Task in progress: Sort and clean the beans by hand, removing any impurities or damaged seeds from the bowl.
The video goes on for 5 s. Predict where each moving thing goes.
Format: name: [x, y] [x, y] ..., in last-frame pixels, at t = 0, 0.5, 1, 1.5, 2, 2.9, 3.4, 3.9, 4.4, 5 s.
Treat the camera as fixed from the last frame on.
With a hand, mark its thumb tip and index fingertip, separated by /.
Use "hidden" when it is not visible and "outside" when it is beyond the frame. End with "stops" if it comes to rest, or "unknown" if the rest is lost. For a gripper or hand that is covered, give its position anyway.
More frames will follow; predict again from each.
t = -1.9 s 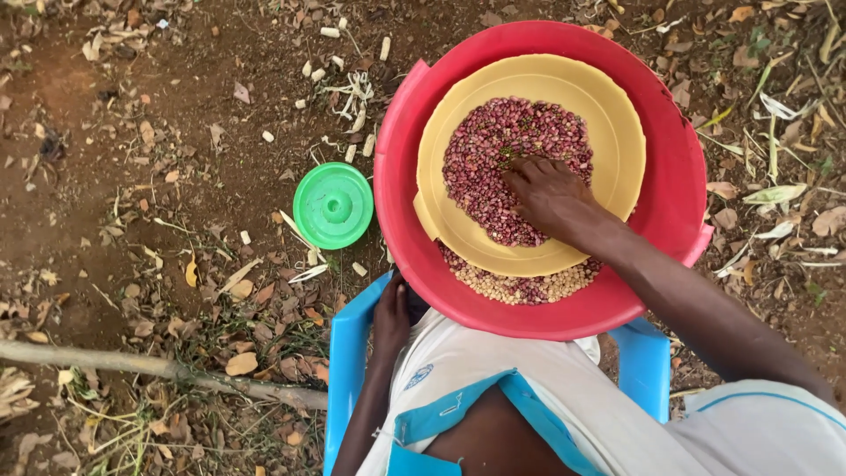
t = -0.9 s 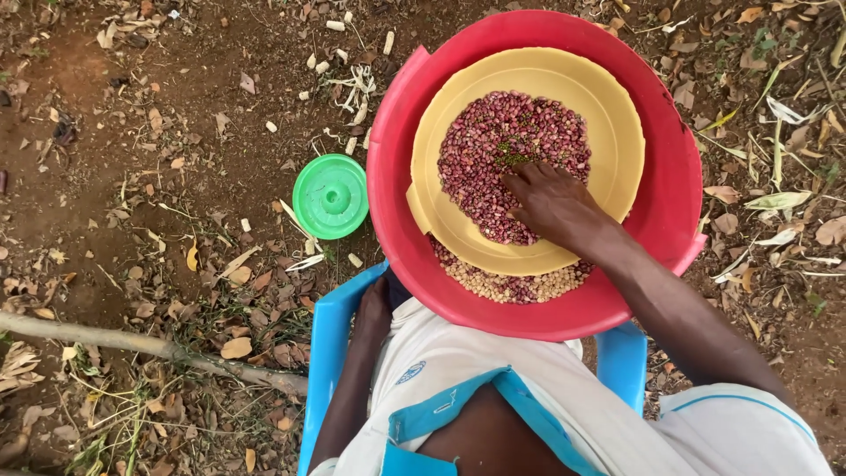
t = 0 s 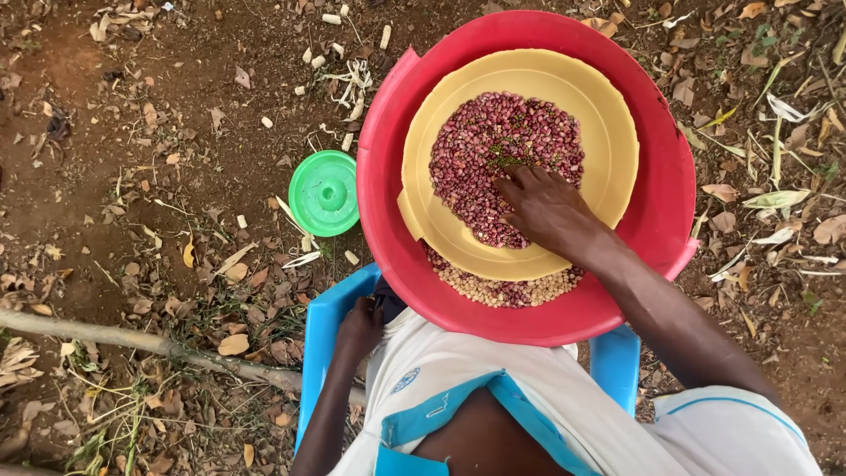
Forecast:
black mobile phone: hidden [374, 309] [363, 299] [260, 210] [236, 173] [247, 170] [244, 175] [355, 247] [383, 300] hidden
left hand: [381, 306]/[375, 308] [377, 324]/[366, 331] [362, 316]/[350, 319] [265, 221]/[271, 214] [254, 186]/[244, 173] [265, 186]/[260, 172] [262, 188]/[255, 172] [373, 255]/[362, 250] [382, 315]/[377, 300] [377, 318]/[380, 285]

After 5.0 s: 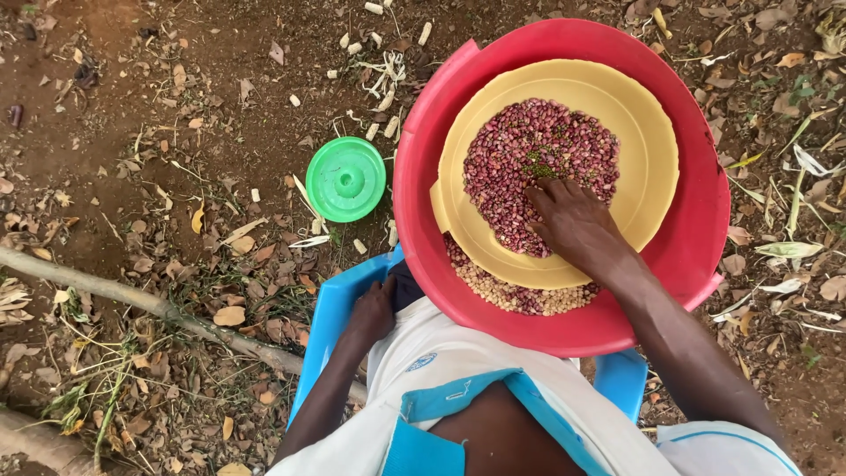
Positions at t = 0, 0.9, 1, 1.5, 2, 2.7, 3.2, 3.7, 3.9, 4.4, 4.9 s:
left hand: [386, 309]/[394, 277] [387, 292]/[395, 267] [390, 288]/[401, 260] [399, 275]/[404, 265] [385, 179]/[376, 156] [505, 154]/[490, 111] [592, 172]/[593, 173] [528, 118]/[542, 128] [536, 135]/[550, 133] [549, 120]/[561, 117] [544, 124]/[544, 118]
right hand: [534, 228]/[527, 194] [532, 228]/[527, 195] [533, 228]/[528, 193] [546, 215]/[545, 189] [593, 182]/[604, 165] [647, 170]/[624, 161] [692, 159]/[686, 159] [572, 181]/[566, 177] [574, 176]/[581, 173] [607, 175]/[603, 154] [628, 164]/[608, 163]

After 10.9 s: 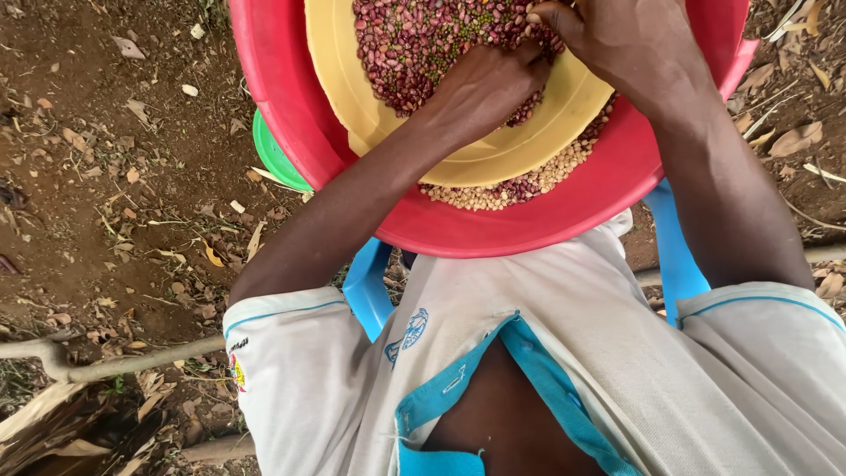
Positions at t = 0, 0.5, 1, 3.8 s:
left hand: [526, 68]/[516, 78] [473, 44]/[487, 48] outside/[483, 13] outside

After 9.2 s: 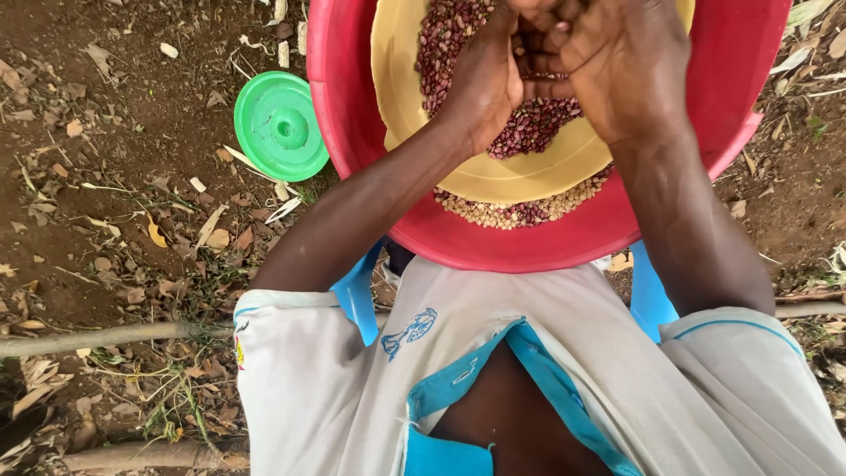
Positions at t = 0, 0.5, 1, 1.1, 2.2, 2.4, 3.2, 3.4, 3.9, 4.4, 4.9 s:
left hand: outside/[551, 32] outside/[460, 16] outside/[453, 20] outside/[454, 18] [504, 9]/[509, 20] [508, 8]/[505, 22] [498, 12]/[476, 22] [499, 12]/[476, 22] [499, 20]/[476, 28] [496, 8]/[473, 31] [494, 16]/[471, 30]
right hand: outside [552, 95]/[568, 82] [557, 69]/[555, 64] [558, 63]/[553, 57] [566, 97]/[574, 90] [572, 88]/[569, 94] [573, 93]/[581, 93] [580, 96]/[580, 95] [574, 89]/[574, 81] [581, 65]/[579, 76] [588, 89]/[599, 102]

